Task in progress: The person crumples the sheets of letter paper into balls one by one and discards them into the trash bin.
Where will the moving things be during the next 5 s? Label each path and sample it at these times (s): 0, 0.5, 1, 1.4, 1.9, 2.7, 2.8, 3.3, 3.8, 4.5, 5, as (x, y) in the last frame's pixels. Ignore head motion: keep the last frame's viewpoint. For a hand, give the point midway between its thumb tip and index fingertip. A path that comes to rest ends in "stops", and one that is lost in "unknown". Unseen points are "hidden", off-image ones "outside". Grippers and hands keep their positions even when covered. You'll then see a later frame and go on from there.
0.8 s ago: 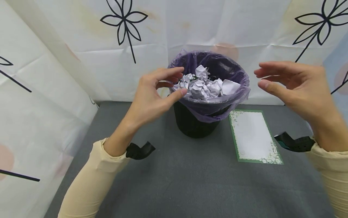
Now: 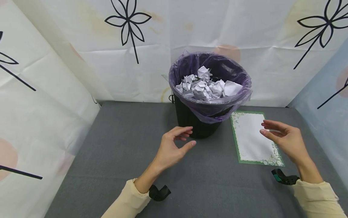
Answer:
green-bordered floral letter paper: (256, 138) (256, 138) (256, 138) (256, 138) (256, 138) (253, 137) (253, 137) (250, 138) (249, 145) (237, 144) (228, 132)
left hand: (194, 136) (213, 148) (230, 150) (236, 149) (237, 150) (238, 147) (238, 146) (230, 139) (221, 136) (194, 135) (179, 132)
right hand: (263, 128) (267, 138) (268, 139) (267, 139) (266, 138) (265, 138) (264, 138) (271, 131) (273, 120) (275, 125) (278, 120)

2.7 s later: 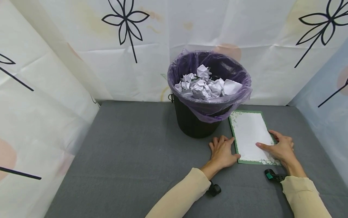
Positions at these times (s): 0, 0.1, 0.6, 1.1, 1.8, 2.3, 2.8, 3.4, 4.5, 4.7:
green-bordered floral letter paper: (253, 136) (253, 136) (250, 138) (248, 144) (236, 144) (227, 131) (227, 123) (220, 127) stops
left hand: (238, 146) (238, 145) (230, 138) (220, 136) (193, 134) (178, 132) (174, 127) (179, 126) (200, 126) (204, 128)
right hand: (265, 137) (265, 137) (272, 131) (274, 119) (275, 124) (279, 119) (279, 129) (245, 132) (223, 128) (222, 124)

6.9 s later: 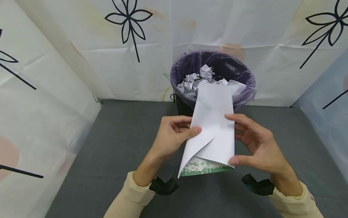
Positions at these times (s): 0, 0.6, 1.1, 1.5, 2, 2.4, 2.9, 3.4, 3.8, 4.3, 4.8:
green-bordered floral letter paper: (212, 130) (213, 138) (216, 127) (214, 125) (217, 119) (223, 110) (224, 110) (220, 106) (219, 106) (222, 107) (224, 113)
left hand: (200, 127) (201, 129) (203, 130) (204, 129) (204, 126) (204, 124) (211, 123) (209, 119) (209, 118) (211, 117) (212, 119)
right hand: (229, 135) (225, 143) (225, 133) (225, 133) (228, 130) (230, 126) (228, 125) (225, 125) (219, 125) (222, 122) (230, 111)

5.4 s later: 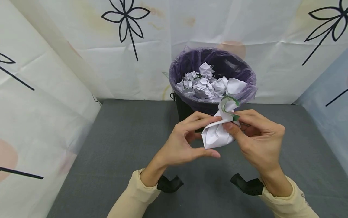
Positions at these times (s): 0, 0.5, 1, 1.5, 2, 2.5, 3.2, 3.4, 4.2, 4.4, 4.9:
green-bordered floral letter paper: (221, 124) (216, 127) (215, 127) (217, 131) (217, 137) (217, 135) (214, 132) (213, 129) (217, 127) (218, 125) (218, 123)
left hand: (218, 139) (212, 134) (213, 134) (213, 132) (217, 142) (214, 141) (211, 138) (213, 135) (209, 124) (210, 125) (214, 126)
right hand: (228, 120) (224, 133) (223, 136) (224, 138) (226, 140) (224, 138) (222, 141) (225, 140) (223, 138) (229, 128) (223, 121)

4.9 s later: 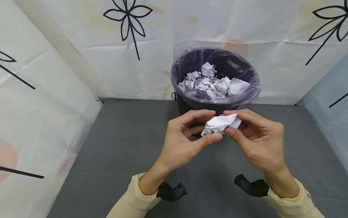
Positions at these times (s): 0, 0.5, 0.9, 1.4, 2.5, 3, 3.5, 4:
green-bordered floral letter paper: (221, 124) (218, 118) (218, 123) (215, 128) (216, 124) (217, 127) (217, 129) (219, 117)
left hand: (217, 127) (211, 123) (215, 124) (211, 124) (211, 124) (214, 132) (214, 134) (214, 119)
right hand: (226, 123) (218, 119) (218, 123) (216, 125) (218, 127) (222, 130) (221, 132) (224, 120)

